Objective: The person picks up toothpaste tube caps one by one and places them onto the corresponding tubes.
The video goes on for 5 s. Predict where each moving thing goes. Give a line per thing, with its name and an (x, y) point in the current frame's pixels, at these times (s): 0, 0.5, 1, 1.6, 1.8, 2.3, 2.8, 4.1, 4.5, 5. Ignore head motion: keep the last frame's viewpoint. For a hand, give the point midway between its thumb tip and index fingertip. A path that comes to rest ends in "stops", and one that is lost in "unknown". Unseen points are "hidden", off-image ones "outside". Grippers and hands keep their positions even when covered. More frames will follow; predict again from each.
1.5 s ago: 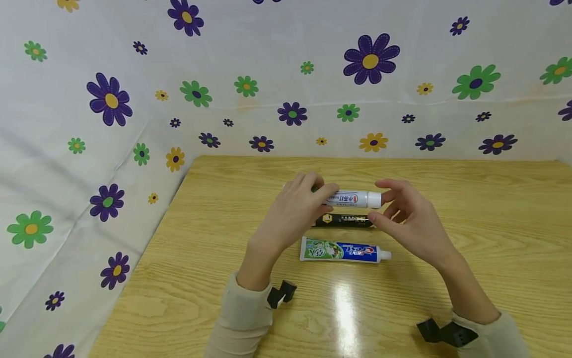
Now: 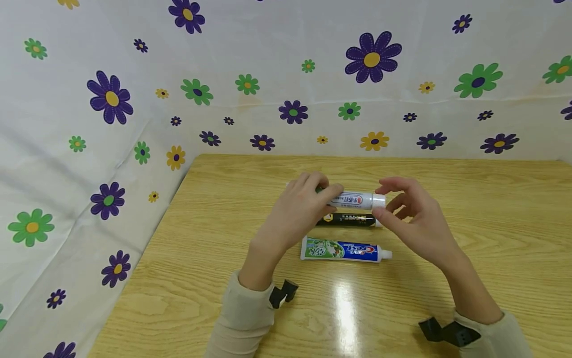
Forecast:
white and green toothpaste tube: (338, 199) (338, 199) (340, 201) (339, 200) (339, 200) (339, 200) (353, 190) (361, 188) (356, 181) (349, 178)
white toothpaste cap: (379, 201) (380, 200) (381, 203) (380, 202) (380, 201) (379, 201) (398, 189) (420, 195) (413, 184) (401, 181)
left hand: (328, 201) (327, 200) (328, 202) (329, 201) (329, 200) (327, 201) (317, 188) (310, 180) (309, 174) (302, 170)
right hand: (364, 196) (365, 196) (365, 195) (362, 199) (361, 202) (360, 203) (378, 190) (395, 196) (388, 183) (388, 182)

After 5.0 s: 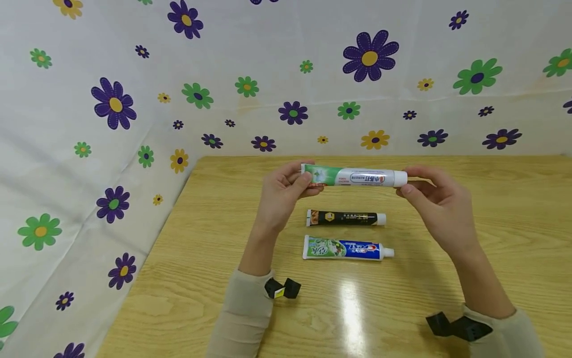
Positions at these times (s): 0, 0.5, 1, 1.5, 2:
white and green toothpaste tube: (349, 177) (343, 176) (344, 178) (342, 186) (345, 192)
white toothpaste cap: (400, 179) (389, 179) (385, 179) (379, 188) (379, 194)
left hand: (302, 170) (299, 172) (301, 175) (308, 183) (312, 188)
right hand: (387, 180) (377, 181) (373, 185) (362, 192) (362, 195)

